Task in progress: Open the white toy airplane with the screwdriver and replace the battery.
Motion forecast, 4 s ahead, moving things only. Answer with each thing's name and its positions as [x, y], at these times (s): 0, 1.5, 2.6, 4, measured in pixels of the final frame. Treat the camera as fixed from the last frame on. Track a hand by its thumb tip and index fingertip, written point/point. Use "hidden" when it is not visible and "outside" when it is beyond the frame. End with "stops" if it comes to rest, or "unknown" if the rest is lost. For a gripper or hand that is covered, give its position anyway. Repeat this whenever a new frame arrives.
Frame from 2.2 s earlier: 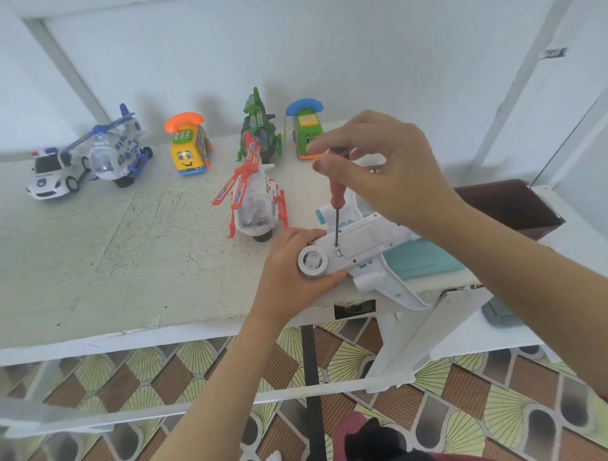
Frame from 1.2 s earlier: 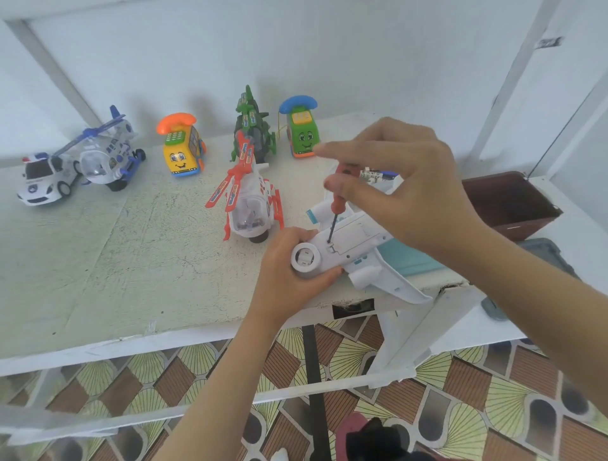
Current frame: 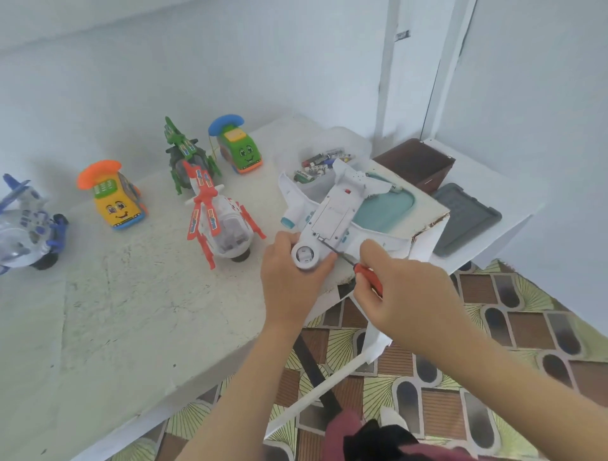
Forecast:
white toy airplane: [332, 215] [189, 161] [3, 262] [19, 275]
red-handled screwdriver: [359, 269] [253, 246] [69, 319] [157, 301]
white battery cover: [328, 221] [211, 164] [47, 258] [156, 301]
left hand: [331, 253]/[303, 250] [207, 217]/[140, 205] [42, 298]/outside [45, 315]/outside
right hand: [360, 278]/[371, 277] [256, 247]/[263, 244] [73, 313]/[86, 320] [157, 298]/[155, 310]

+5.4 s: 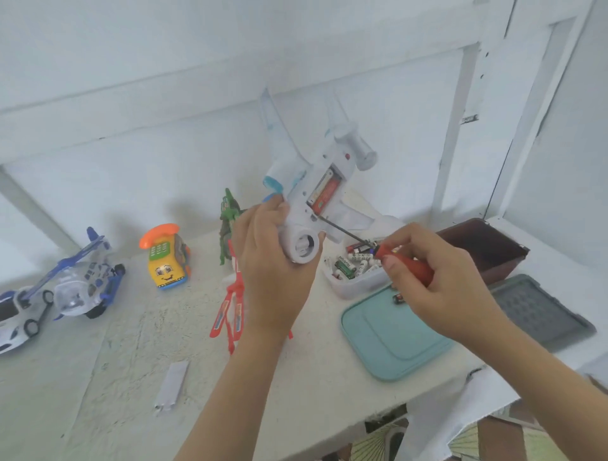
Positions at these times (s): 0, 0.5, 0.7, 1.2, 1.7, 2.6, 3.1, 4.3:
white toy airplane: [320, 190] [327, 202] [331, 206] [334, 197] [333, 195] [343, 202] [346, 203] [351, 201]
red-handled screwdriver: [378, 251] [374, 254] [377, 252] [398, 223] [388, 196] [398, 209] [412, 218] [410, 210]
red-orange battery: [326, 195] [337, 206] [341, 209] [345, 203] [345, 201] [353, 213] [381, 254] [381, 254]
pale white battery: [320, 187] [328, 202] [332, 207] [335, 200] hidden hidden hidden hidden
left hand: [318, 229]/[284, 207] [334, 239]/[314, 222] [336, 241]/[318, 223] [327, 229]/[316, 218] [314, 224]/[313, 214] [318, 229]/[327, 225] [320, 229]/[329, 227] [335, 232]/[331, 217]
right hand: [384, 258]/[383, 257] [375, 257]/[380, 262] [379, 255]/[384, 263] [403, 223]/[402, 229] [393, 193]/[389, 200] [403, 203]/[398, 214] [415, 211]/[414, 222] [417, 204]/[409, 215]

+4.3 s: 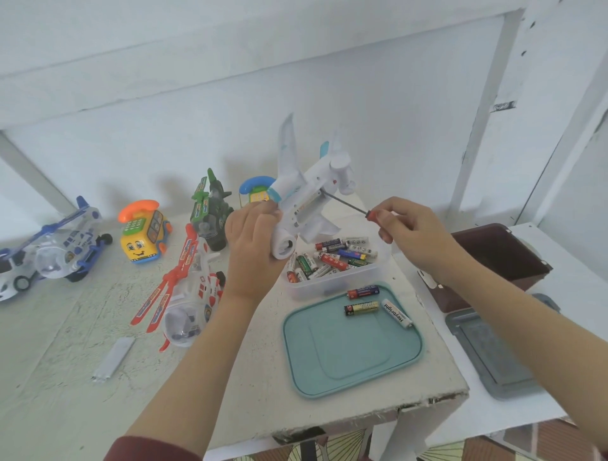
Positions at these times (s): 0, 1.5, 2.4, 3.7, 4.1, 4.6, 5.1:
white toy airplane: [306, 198] [304, 206] [298, 204] [309, 205] [305, 200] [296, 195] [318, 214]
red-handled screwdriver: [370, 216] [324, 255] [319, 255] [339, 245] [327, 243] [338, 245] [340, 245]
left hand: [287, 230]/[277, 214] [300, 238]/[282, 222] [297, 239]/[274, 221] [300, 233]/[277, 218] [305, 235]/[276, 216] [292, 230]/[268, 211] [289, 234]/[291, 233]
right hand: [379, 209]/[368, 221] [322, 255]/[328, 263] [319, 257]/[324, 262] [340, 242]/[341, 254] [330, 241]/[332, 251] [342, 245]/[339, 252] [343, 240]/[344, 253]

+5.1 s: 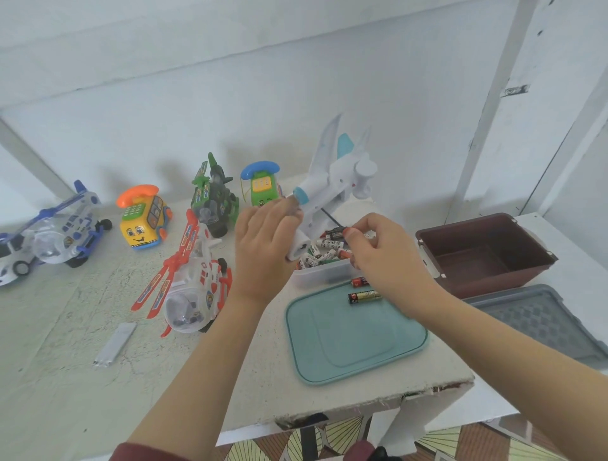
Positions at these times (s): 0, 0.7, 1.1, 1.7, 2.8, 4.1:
white toy airplane: [323, 199] [268, 185] [281, 235] [275, 296] [298, 332] [295, 326]
red-handled screwdriver: [346, 231] [352, 316] [390, 302] stops
gold and black Eveready battery: [365, 297] [365, 297] [358, 302] [364, 279] [264, 319] [280, 330]
left hand: [293, 220]/[295, 219] [273, 225]/[230, 210] [273, 284]/[243, 266] [269, 346]/[233, 318] [280, 367]/[259, 321] [276, 355]/[257, 313]
right hand: [348, 226]/[349, 240] [357, 319]/[354, 319] [353, 285]/[353, 291] [365, 270]/[363, 265] [276, 305]/[268, 303] [303, 327]/[297, 338]

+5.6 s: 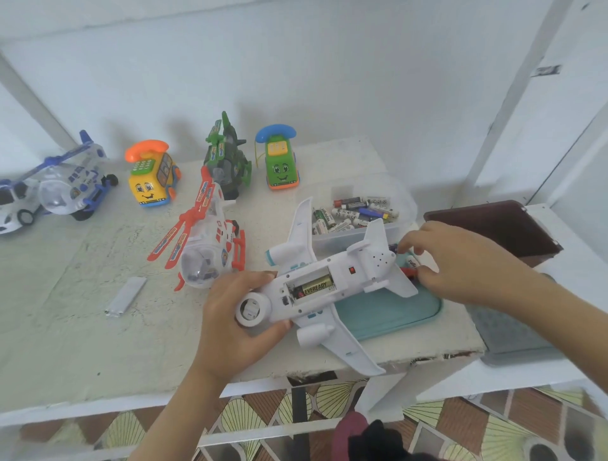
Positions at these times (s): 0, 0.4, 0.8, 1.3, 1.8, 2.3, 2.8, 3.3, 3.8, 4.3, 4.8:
white battery with black lettering: hidden [412, 259] [348, 223] [327, 242] [307, 260] [288, 277] [296, 298] [309, 295] stops
dark blue and red battery: hidden hidden hidden hidden hidden hidden hidden hidden hidden [404, 232] [312, 271]
right hand: [413, 263]/[392, 252] [418, 258]/[401, 254] [356, 205]/[354, 216] [310, 297]/[336, 301] [300, 273]/[321, 278] [279, 288]/[279, 280] [305, 295]/[328, 305] [402, 210]/[390, 213] [401, 255]/[395, 257] [401, 238]/[384, 230] [315, 271]/[316, 261]

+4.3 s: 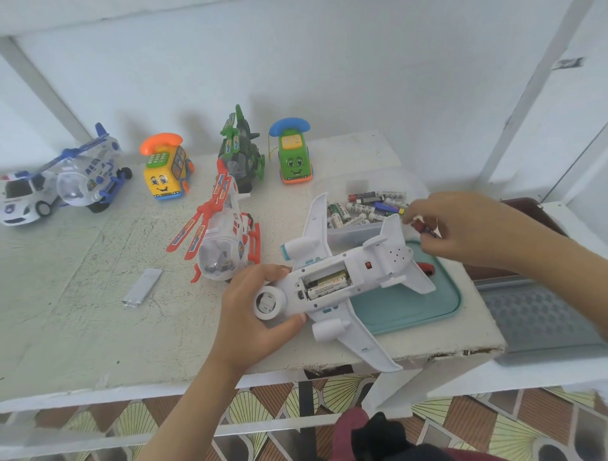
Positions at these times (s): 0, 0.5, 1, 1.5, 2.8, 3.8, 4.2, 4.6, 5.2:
white toy airplane: [326, 281] [323, 282] [321, 281] [321, 279] [319, 274] outside outside outside [34, 305]
white battery cover: [143, 286] [143, 286] [143, 286] [143, 286] [143, 286] [143, 286] [135, 285] [138, 285] [80, 273]
white battery with black lettering: [328, 286] [326, 287] [318, 288] [323, 285] [319, 282] outside outside outside [41, 305]
dark blue and red battery: [423, 226] [331, 264] [315, 275] [320, 273] [320, 267] outside outside outside [29, 304]
left hand: [302, 311]/[287, 273] [302, 309]/[287, 272] [301, 307]/[285, 270] [300, 308]/[284, 269] [302, 304]/[278, 266] outside outside [6, 355]/outside [62, 339]/[4, 337]
right hand: [420, 233]/[402, 224] [335, 264]/[336, 254] [327, 268]/[333, 267] [338, 300]/[342, 264] [336, 289]/[320, 277] [107, 313]/[109, 325] [128, 285]/[138, 290] [136, 284]/[140, 291] [74, 276]/[81, 289]

